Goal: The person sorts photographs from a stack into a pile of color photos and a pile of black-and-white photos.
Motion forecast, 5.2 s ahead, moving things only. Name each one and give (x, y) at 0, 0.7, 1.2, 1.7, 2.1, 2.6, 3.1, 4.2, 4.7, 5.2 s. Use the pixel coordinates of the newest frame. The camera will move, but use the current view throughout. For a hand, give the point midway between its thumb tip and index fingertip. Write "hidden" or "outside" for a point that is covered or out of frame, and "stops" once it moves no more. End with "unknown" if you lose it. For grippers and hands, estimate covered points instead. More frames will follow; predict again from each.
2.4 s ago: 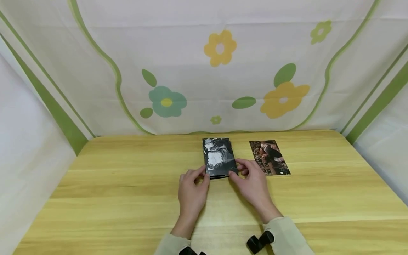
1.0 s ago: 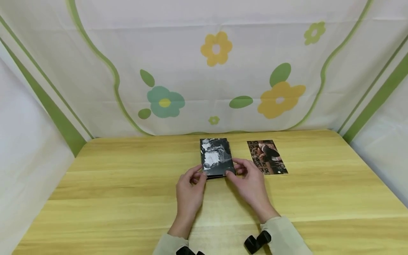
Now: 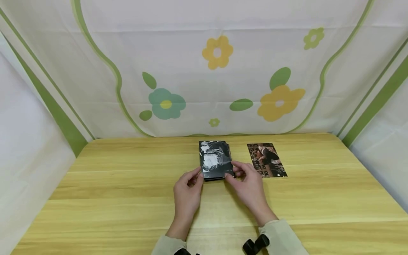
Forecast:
dark black-and-white photo with white patches: (215, 159) (207, 160) (180, 161) (167, 162) (163, 164) (162, 163) (163, 163) (169, 159) stops
left hand: (202, 174) (195, 175) (168, 173) (156, 174) (151, 174) (149, 175) (149, 174) (206, 175) stops
right hand: (229, 170) (223, 168) (198, 171) (186, 172) (182, 172) (178, 173) (178, 175) (232, 165) (230, 166) (229, 167)

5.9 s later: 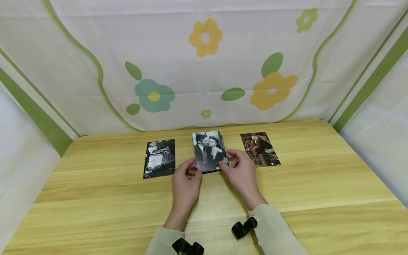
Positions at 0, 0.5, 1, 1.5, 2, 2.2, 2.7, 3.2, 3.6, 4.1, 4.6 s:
black-and-white photo of a couple: (209, 151) (210, 152) (210, 152) (208, 152) (184, 151) (169, 152) (157, 156) stops
left hand: (198, 165) (199, 166) (198, 166) (196, 165) (168, 164) (153, 164) (141, 168) (142, 168) (146, 166) (198, 168) (200, 171)
right hand: (222, 158) (222, 160) (222, 158) (220, 159) (197, 158) (183, 158) (168, 160) (168, 164) (184, 159) (233, 157) (229, 161)

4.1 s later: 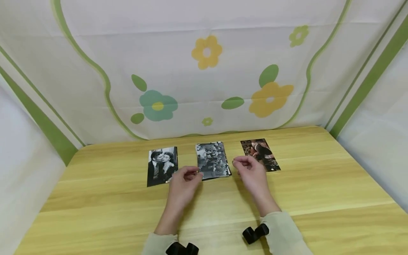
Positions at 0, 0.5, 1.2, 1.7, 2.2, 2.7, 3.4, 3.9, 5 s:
right hand: (235, 163) (231, 167) (229, 167) (229, 168) (226, 166) stops

